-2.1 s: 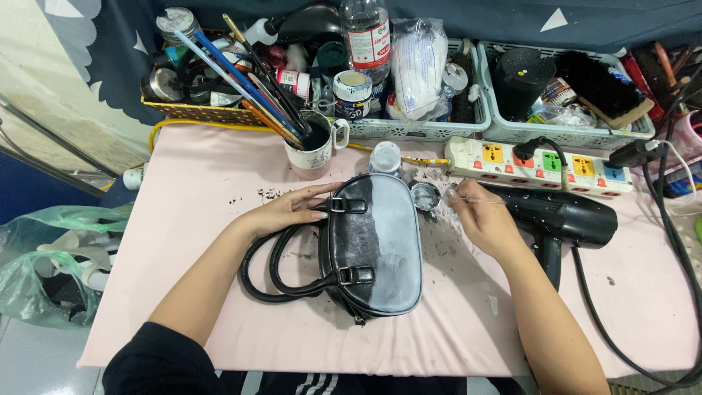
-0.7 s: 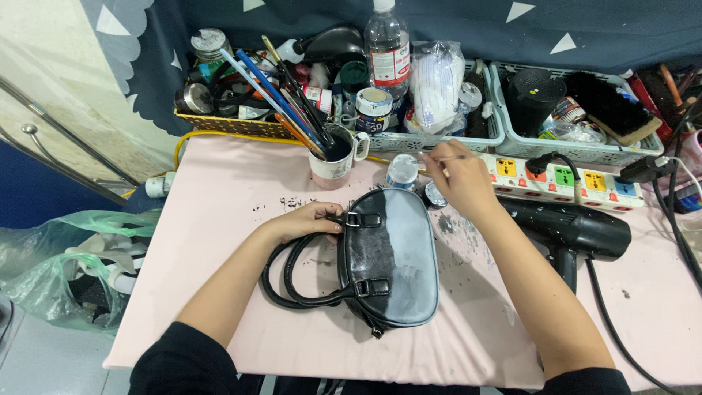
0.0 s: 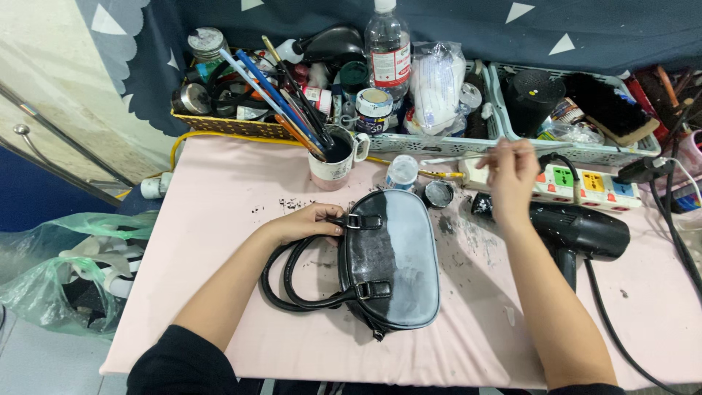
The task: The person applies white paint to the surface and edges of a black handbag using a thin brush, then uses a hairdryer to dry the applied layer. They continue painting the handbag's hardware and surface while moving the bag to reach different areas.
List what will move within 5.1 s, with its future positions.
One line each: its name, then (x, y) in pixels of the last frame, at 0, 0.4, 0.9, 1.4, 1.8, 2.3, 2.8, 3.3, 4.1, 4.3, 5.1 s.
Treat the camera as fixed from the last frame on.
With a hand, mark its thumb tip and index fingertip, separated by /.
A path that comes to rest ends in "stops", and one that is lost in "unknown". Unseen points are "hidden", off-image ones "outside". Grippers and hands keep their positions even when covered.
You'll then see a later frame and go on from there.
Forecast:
thin silver paintbrush: (478, 157) (482, 195) (482, 200) (482, 198) (481, 196) (481, 194) (478, 198) stops
right hand: (503, 142)/(499, 152) (481, 190)/(486, 193) (467, 198)/(472, 201) (471, 194)/(476, 198) (470, 193)/(472, 198) (477, 188)/(480, 196) (475, 194)/(478, 196) (470, 196)/(475, 197) stops

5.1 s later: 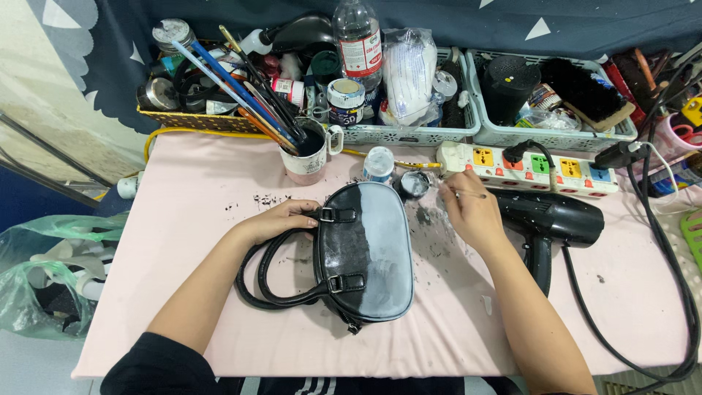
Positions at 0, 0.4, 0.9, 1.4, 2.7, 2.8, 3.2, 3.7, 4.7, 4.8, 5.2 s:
thin silver paintbrush: (452, 192) (451, 193) (452, 191) (452, 189) (476, 189) (472, 187) (474, 194) (488, 190) (527, 212) (516, 213) (508, 236)
small black lid holding paint: (414, 183) (414, 183) (414, 183) (414, 183) (414, 183) (414, 183) (414, 183) (433, 204) (425, 193) (425, 198) (423, 200)
left hand: (315, 223)/(327, 219) (315, 223)/(327, 218) (316, 223)/(327, 219) (316, 223)/(328, 218) (315, 223)/(327, 216) (310, 213)/(324, 213) (358, 216)/(351, 189) (423, 231)/(430, 175) (424, 215)/(424, 169) (424, 221)/(423, 173) (426, 223)/(421, 176)
right hand: (445, 188)/(450, 191) (442, 188)/(446, 189) (446, 189)/(452, 189) (451, 190)/(456, 186) (466, 187)/(470, 189) (464, 186)/(467, 187) (466, 189)/(472, 195) (473, 187)/(480, 194) (520, 204)/(521, 205) (519, 209)/(520, 210) (492, 224)/(500, 222)

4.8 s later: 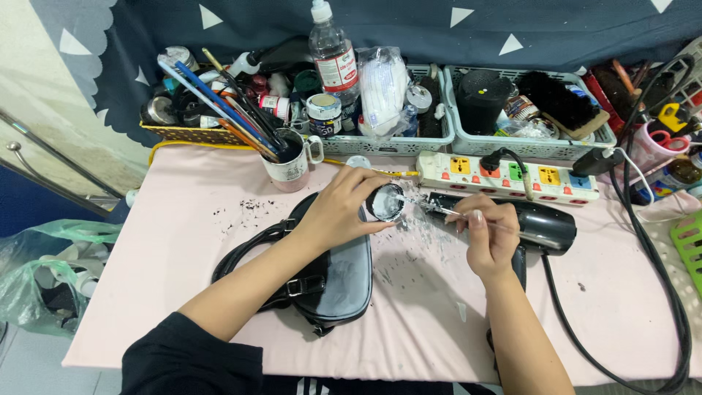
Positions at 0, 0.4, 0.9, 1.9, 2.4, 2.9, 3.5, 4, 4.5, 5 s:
thin silver paintbrush: (474, 217) (464, 239) (464, 214) (470, 219) (496, 221) (508, 202) (517, 201) (499, 195) (475, 193) (461, 196)
small black lid holding paint: (385, 203) (383, 206) (384, 204) (379, 200) (379, 198) (384, 198) (401, 199) (392, 188) stops
left hand: (389, 226)/(385, 180) (390, 228)/(383, 182) (391, 223)/(384, 182) (383, 217)/(379, 178) (384, 217)/(374, 176) (389, 224)/(386, 172) (397, 221)/(423, 168) (336, 163)/(362, 166) (289, 221)/(288, 216) (308, 229)/(307, 234)
right hand: (476, 213)/(478, 214) (450, 228)/(457, 226) (484, 203)/(481, 213) (471, 210)/(477, 217) (500, 208)/(500, 216) (535, 185)/(521, 201) (541, 182)/(526, 198) (525, 183)/(505, 190) (488, 188)/(485, 192) (468, 196)/(472, 196)

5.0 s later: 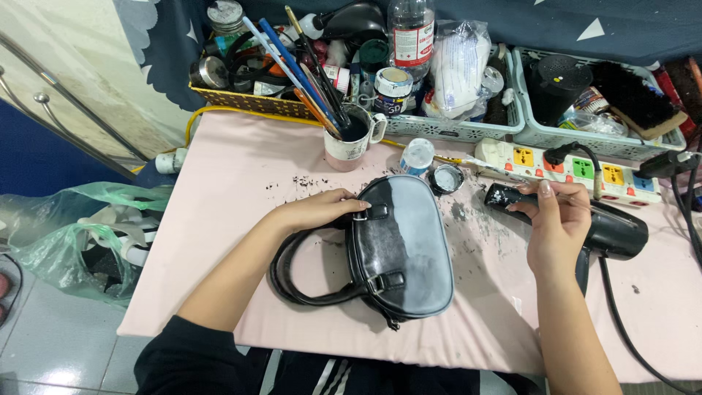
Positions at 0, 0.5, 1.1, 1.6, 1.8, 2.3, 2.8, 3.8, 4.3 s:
black handbag partly painted white: (395, 248) (399, 203) (404, 210) (404, 206) stops
thin silver paintbrush: (537, 187) (590, 196) (619, 214) (510, 243) (490, 238) (483, 235) (506, 242) (472, 241) (489, 240)
left hand: (366, 207)/(356, 212) (336, 202)/(341, 184) (356, 233)/(369, 228) (362, 242)/(366, 230) stops
right hand: (546, 187)/(549, 188) (591, 191)/(596, 191) (620, 207)/(622, 214) (501, 232)/(511, 239) (478, 227)/(488, 231) (472, 226)/(480, 230) (496, 225)/(501, 232) (462, 232)/(464, 235) (475, 226)/(479, 229)

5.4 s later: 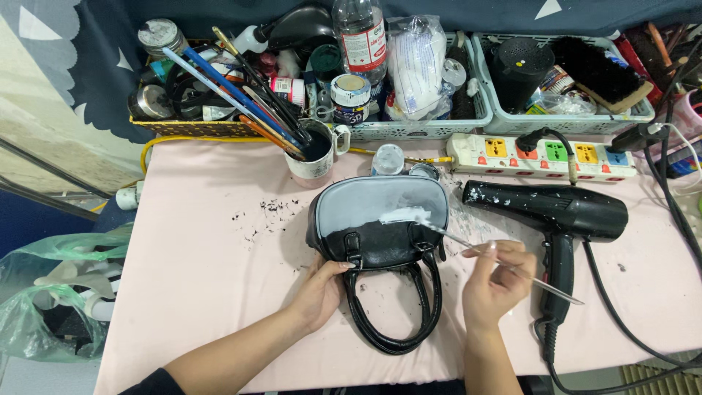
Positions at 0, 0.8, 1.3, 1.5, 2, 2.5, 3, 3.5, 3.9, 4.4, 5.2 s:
thin silver paintbrush: (498, 262) (437, 263) (491, 256) (451, 251) (469, 256) (484, 239) (459, 228) (431, 231) (477, 237) (492, 225) (489, 230)
right hand: (489, 243)/(498, 253) (423, 245)/(425, 248) (474, 234)/(479, 241) (433, 234)/(441, 239) (454, 235)/(462, 239) (465, 219)/(466, 225) (444, 216)/(443, 224) (423, 224)/(423, 226) (468, 221)/(470, 227) (463, 206)/(457, 215) (471, 210)/(476, 217)

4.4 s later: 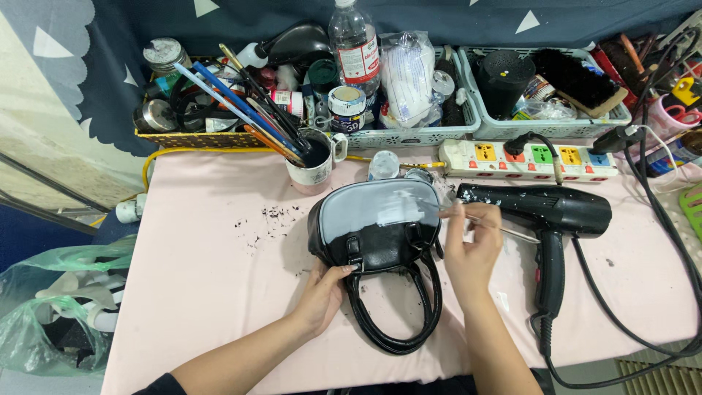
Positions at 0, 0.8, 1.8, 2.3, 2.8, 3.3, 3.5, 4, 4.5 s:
thin silver paintbrush: (483, 223) (479, 227) (429, 226) (515, 252) (522, 262) (454, 247) (489, 241) (491, 251) (477, 244)
right hand: (455, 207)/(450, 215) (462, 209)/(467, 215) (424, 219)/(427, 221) (501, 233)/(513, 239) (507, 243)/(517, 252) (438, 239)/(444, 243) (476, 226)/(477, 233) (475, 234)/(483, 238) (459, 231)/(464, 233)

